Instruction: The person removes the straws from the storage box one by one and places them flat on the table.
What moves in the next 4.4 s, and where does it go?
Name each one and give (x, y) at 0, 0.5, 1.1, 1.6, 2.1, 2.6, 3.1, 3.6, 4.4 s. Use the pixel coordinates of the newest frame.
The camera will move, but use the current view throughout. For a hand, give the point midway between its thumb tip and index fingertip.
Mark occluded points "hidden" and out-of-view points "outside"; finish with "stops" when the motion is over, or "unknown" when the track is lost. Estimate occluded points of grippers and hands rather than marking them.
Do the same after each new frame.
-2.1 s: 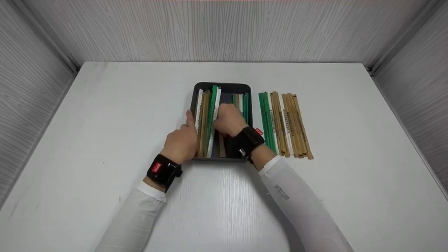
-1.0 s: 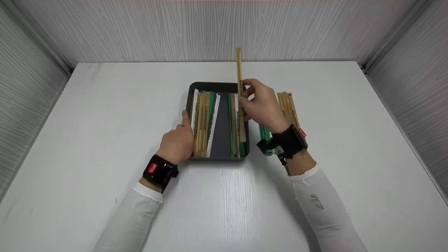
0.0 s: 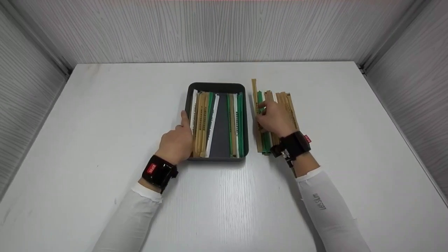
white paper-wrapped straw: (212, 126) (212, 126) (212, 126) (212, 126) (212, 126) (212, 125) (216, 126) (218, 124) (230, 94)
right hand: (254, 108) (255, 112) (253, 115) (240, 99) (206, 99) (209, 120) (212, 121) (212, 114) (224, 87)

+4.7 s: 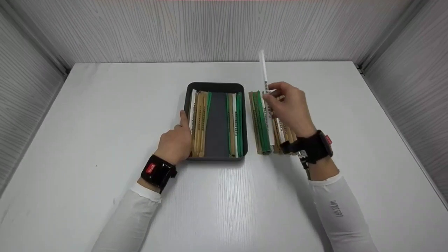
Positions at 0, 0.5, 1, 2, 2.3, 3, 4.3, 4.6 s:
white paper-wrapped straw: (267, 98) (299, 115) (299, 121) stops
brown paper-wrapped straw: (203, 125) (203, 125) (203, 125) (203, 125) (203, 125) (203, 124) (206, 114) (211, 100)
right hand: (261, 89) (294, 104) (294, 113) (293, 105) (265, 94) (200, 115) (201, 104) (209, 91)

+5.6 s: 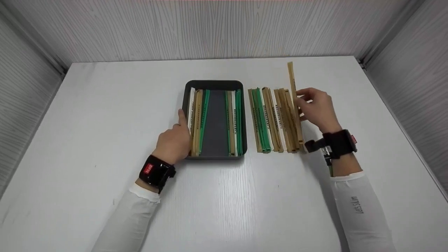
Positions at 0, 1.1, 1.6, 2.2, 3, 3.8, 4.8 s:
brown paper-wrapped straw: (295, 103) (301, 118) stops
green paper-wrapped straw: (204, 122) (204, 122) (204, 122) (204, 122) (203, 123) (212, 122) (216, 97)
right hand: (292, 93) (298, 112) (297, 114) (267, 96) (197, 114) (208, 116) (213, 88)

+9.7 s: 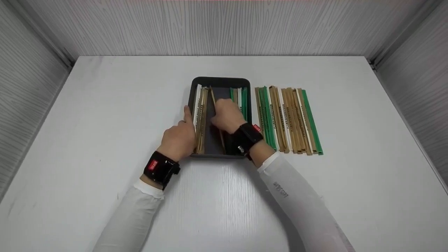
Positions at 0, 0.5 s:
brown paper-wrapped straw: (218, 119) (217, 104)
right hand: (215, 115) (213, 97)

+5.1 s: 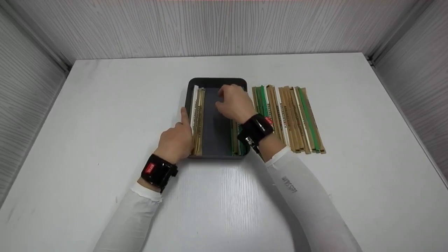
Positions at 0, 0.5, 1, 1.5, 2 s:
green paper-wrapped straw: (231, 124) (227, 122) (227, 122) (225, 121) (220, 105)
right hand: (215, 96) (219, 104) (221, 108) (221, 113) (214, 93)

